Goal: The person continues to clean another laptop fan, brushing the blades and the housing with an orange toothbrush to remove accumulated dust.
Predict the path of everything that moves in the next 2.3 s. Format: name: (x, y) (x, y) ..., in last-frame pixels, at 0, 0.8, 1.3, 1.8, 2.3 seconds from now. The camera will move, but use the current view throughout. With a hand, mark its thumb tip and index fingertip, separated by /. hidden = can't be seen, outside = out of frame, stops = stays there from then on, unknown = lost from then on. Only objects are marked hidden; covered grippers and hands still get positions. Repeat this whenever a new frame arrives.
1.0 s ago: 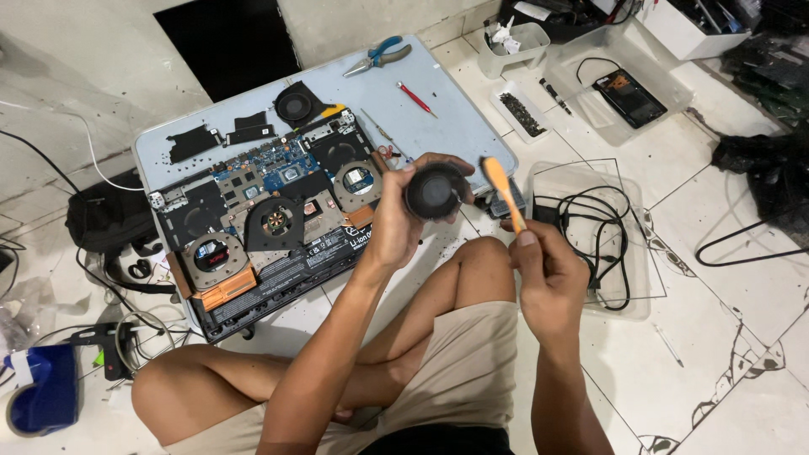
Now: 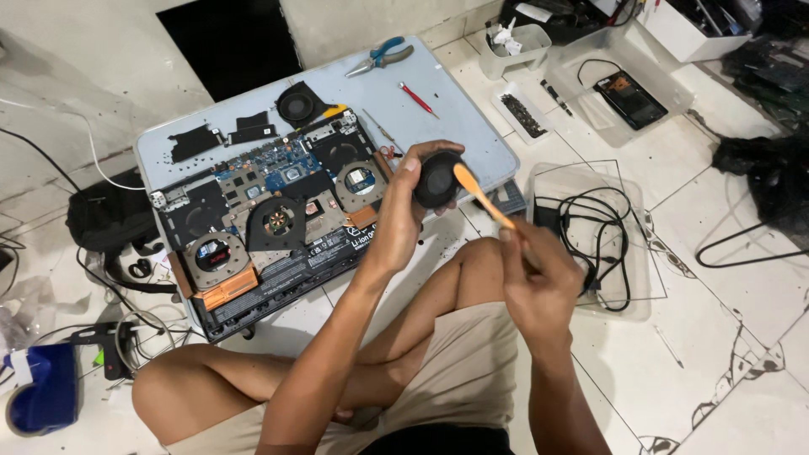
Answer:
orange toothbrush: (489, 205) (517, 210) (506, 208) (467, 220) (471, 204)
left hand: (412, 160)/(458, 147) (405, 156)/(453, 136) (405, 154)/(454, 132) (400, 152)/(447, 128) (413, 163)/(456, 141)
right hand: (511, 230)/(504, 227) (535, 240)/(521, 236) (532, 242)/(510, 247) (492, 249)/(480, 245) (495, 237)/(479, 235)

